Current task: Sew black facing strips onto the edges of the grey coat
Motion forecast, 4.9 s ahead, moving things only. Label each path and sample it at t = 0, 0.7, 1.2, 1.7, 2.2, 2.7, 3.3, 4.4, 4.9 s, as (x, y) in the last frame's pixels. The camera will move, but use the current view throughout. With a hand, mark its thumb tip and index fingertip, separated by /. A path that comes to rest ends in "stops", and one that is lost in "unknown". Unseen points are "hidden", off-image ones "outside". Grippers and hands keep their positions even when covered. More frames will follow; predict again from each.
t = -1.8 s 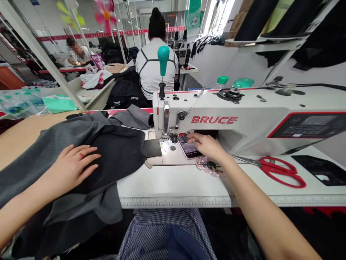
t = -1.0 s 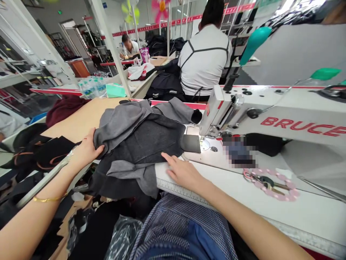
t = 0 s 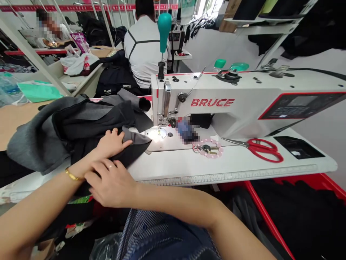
dark grey coat: (76, 134) (93, 125) (81, 118) (91, 131) (86, 131) (74, 134) (83, 135) (127, 126) (125, 129)
black facing strip: hidden hidden hidden hidden hidden hidden hidden (202, 124) (209, 131)
left hand: (133, 139)/(129, 133) (82, 150)/(84, 146) unknown
right hand: (102, 185)/(94, 177) (110, 136)/(106, 136) (132, 107)/(129, 108) (101, 188)/(102, 173) (101, 187)/(105, 188) (123, 176)/(122, 174) (160, 159)/(158, 158) (201, 116)/(202, 115) (208, 119)/(205, 118)

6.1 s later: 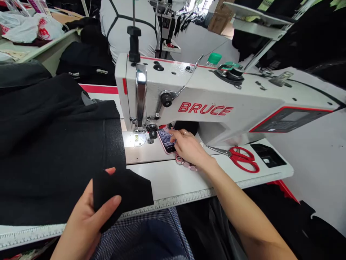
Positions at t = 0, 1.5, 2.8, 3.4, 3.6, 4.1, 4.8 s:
dark grey coat: (54, 144) (54, 144) (47, 138) (58, 139) (51, 141) (38, 138) (55, 119)
black facing strip: (115, 191) (139, 243) (130, 189) (132, 188) (131, 188) (130, 169) (130, 151)
left hand: (120, 191)/(111, 170) (133, 252)/(133, 243) (137, 172)/(133, 177) (138, 170)/(132, 174) (138, 173)/(135, 170) (132, 171)/(138, 164) (132, 148)/(138, 145)
right hand: (180, 140)/(169, 132) (151, 236)/(150, 245) (151, 196)/(142, 193) (152, 194)/(145, 189) (149, 197)/(146, 189) (138, 174)/(140, 171) (139, 148)/(139, 149)

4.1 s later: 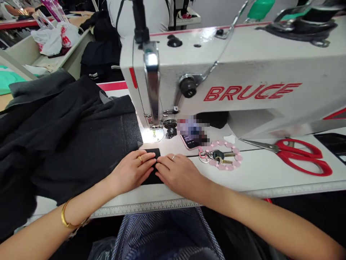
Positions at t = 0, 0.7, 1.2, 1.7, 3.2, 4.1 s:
dark grey coat: (68, 141) (79, 121) (81, 123) (79, 123) (68, 120) (19, 176)
black facing strip: (149, 166) (148, 148) (151, 148) (151, 147) (150, 139) (142, 200)
left hand: (152, 169)/(157, 161) (150, 146)/(156, 142) (150, 144)/(154, 141) (148, 150)/(154, 148) (149, 139)/(152, 135) (140, 196)/(143, 188)
right hand: (158, 172)/(159, 169) (156, 145)/(157, 145) (167, 129)/(167, 141) (162, 133)/(162, 144) (198, 126)/(184, 128) (205, 123)/(189, 123)

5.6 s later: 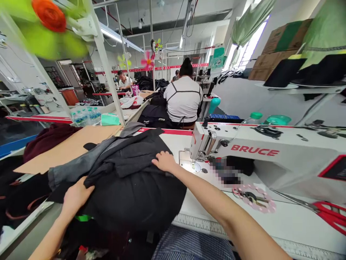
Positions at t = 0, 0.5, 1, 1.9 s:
dark grey coat: (127, 177) (99, 197) (135, 186) (152, 168)
black facing strip: hidden (167, 153) (182, 177) (187, 176)
right hand: (152, 159)/(156, 158) (155, 167)/(153, 161) (177, 206)/(170, 199) (188, 196)/(189, 195)

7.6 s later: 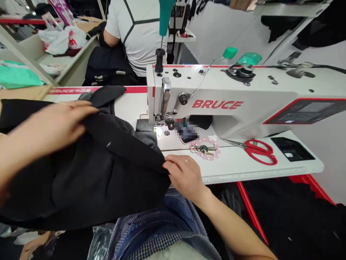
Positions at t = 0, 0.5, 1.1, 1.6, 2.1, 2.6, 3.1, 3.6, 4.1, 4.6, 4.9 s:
dark grey coat: (86, 162) (95, 146) (93, 155) (93, 159) (90, 158) (92, 158) (94, 156) (87, 161) (80, 166) stops
right hand: (171, 167)/(163, 167) (193, 131)/(184, 130) (154, 180)/(153, 175) (171, 179)/(165, 181) (171, 178)/(174, 172) (172, 178)/(169, 177) (168, 187)/(166, 190) (169, 173)/(169, 180) (171, 165)/(175, 169) (166, 171)/(177, 174) (165, 176)/(160, 166)

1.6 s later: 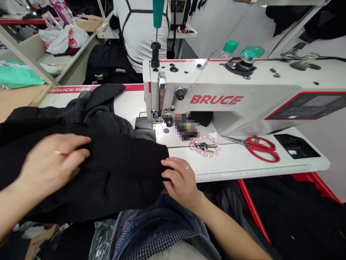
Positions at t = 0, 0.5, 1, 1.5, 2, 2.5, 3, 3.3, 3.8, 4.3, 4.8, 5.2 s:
dark grey coat: (89, 155) (88, 155) (89, 155) (90, 152) (83, 157) (75, 162) (73, 164) (74, 164) (86, 165) (77, 159) (84, 154) (88, 151)
right hand: (169, 175)/(162, 178) (169, 175)/(172, 169) (170, 175)/(167, 174) (165, 183)/(164, 186) (166, 170)/(166, 177) (168, 162)/(172, 165) (163, 168)/(173, 170) (162, 173)/(156, 163) (169, 182)/(159, 185) (163, 185)/(161, 191) (164, 187)/(160, 190) (164, 186)/(160, 186)

